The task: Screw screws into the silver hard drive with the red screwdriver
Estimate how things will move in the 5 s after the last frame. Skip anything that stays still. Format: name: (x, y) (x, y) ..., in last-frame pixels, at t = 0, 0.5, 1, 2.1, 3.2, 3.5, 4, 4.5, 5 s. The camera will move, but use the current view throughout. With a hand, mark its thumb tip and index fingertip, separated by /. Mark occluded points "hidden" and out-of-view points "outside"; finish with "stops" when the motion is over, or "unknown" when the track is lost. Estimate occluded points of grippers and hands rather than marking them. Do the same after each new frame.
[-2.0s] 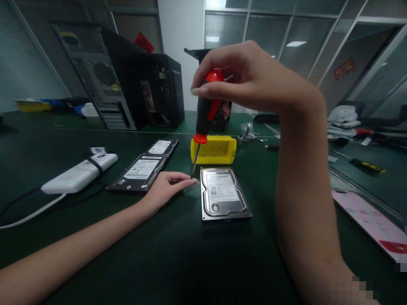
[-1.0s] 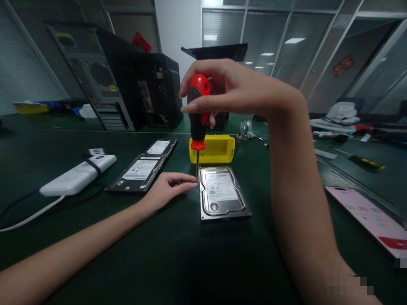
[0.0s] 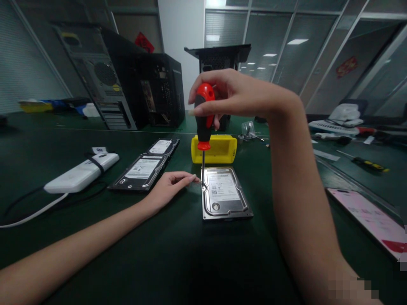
right hand: (180, 117)/(173, 107) (178, 120)/(173, 111) (179, 119)/(173, 109) (179, 117)/(175, 109) (175, 122)/(173, 113) (175, 122)/(173, 113) (174, 125)/(177, 115) (167, 122)/(172, 113) (165, 122)/(174, 116)

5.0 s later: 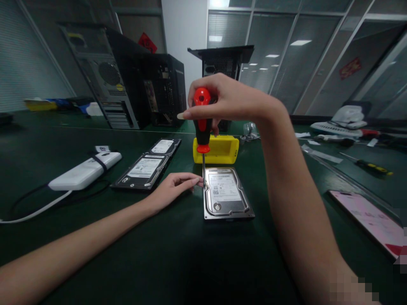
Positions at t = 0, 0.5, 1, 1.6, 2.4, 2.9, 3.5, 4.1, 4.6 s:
right hand: (170, 121)/(178, 116) (180, 118)/(173, 106) (186, 120)/(178, 106) (179, 113)/(169, 101) (183, 118)/(168, 100) (196, 116)/(162, 102) (174, 123)/(172, 117) (175, 108)/(173, 112) (171, 108)/(167, 109)

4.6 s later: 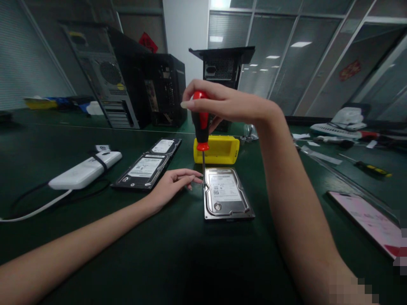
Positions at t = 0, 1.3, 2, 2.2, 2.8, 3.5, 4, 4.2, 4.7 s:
right hand: (173, 109)/(169, 109) (177, 112)/(175, 111) (192, 118)/(167, 97) (190, 114)/(168, 107) (187, 123)/(173, 109) (171, 124)/(178, 118) (179, 110)/(175, 112) (169, 113)/(177, 115) (181, 119)/(177, 108)

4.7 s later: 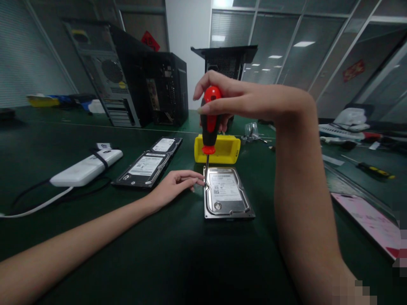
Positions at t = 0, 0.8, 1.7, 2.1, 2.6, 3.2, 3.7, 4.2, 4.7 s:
right hand: (185, 116)/(180, 105) (181, 111)/(180, 112) (196, 115)/(180, 103) (182, 114)/(177, 107) (193, 116)/(175, 94) (188, 111)/(177, 94) (195, 114)/(177, 95) (187, 121)/(179, 105) (189, 111)/(180, 100)

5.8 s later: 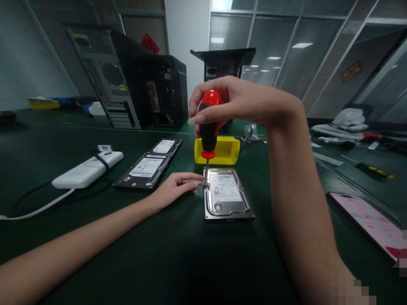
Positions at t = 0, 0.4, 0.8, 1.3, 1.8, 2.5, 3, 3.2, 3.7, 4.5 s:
right hand: (183, 125)/(179, 120) (177, 113)/(185, 128) (171, 110)/(182, 119) (175, 112)/(180, 115) (183, 119)/(168, 110) (187, 121)/(173, 106) (195, 122)/(168, 95) (200, 123)/(173, 99) (194, 117)/(178, 103) (188, 121)/(180, 114)

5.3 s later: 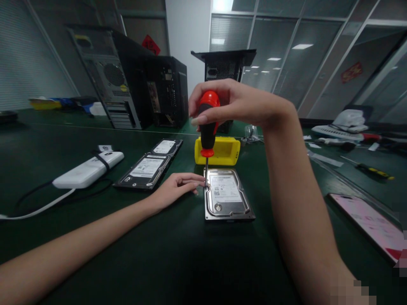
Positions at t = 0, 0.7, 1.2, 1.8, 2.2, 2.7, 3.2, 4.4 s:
right hand: (184, 127)/(179, 119) (183, 110)/(178, 115) (174, 115)/(182, 123) (176, 111)/(196, 125) (185, 116)/(182, 115) (194, 120)/(185, 112) (191, 120)/(183, 117) (178, 103)/(175, 119)

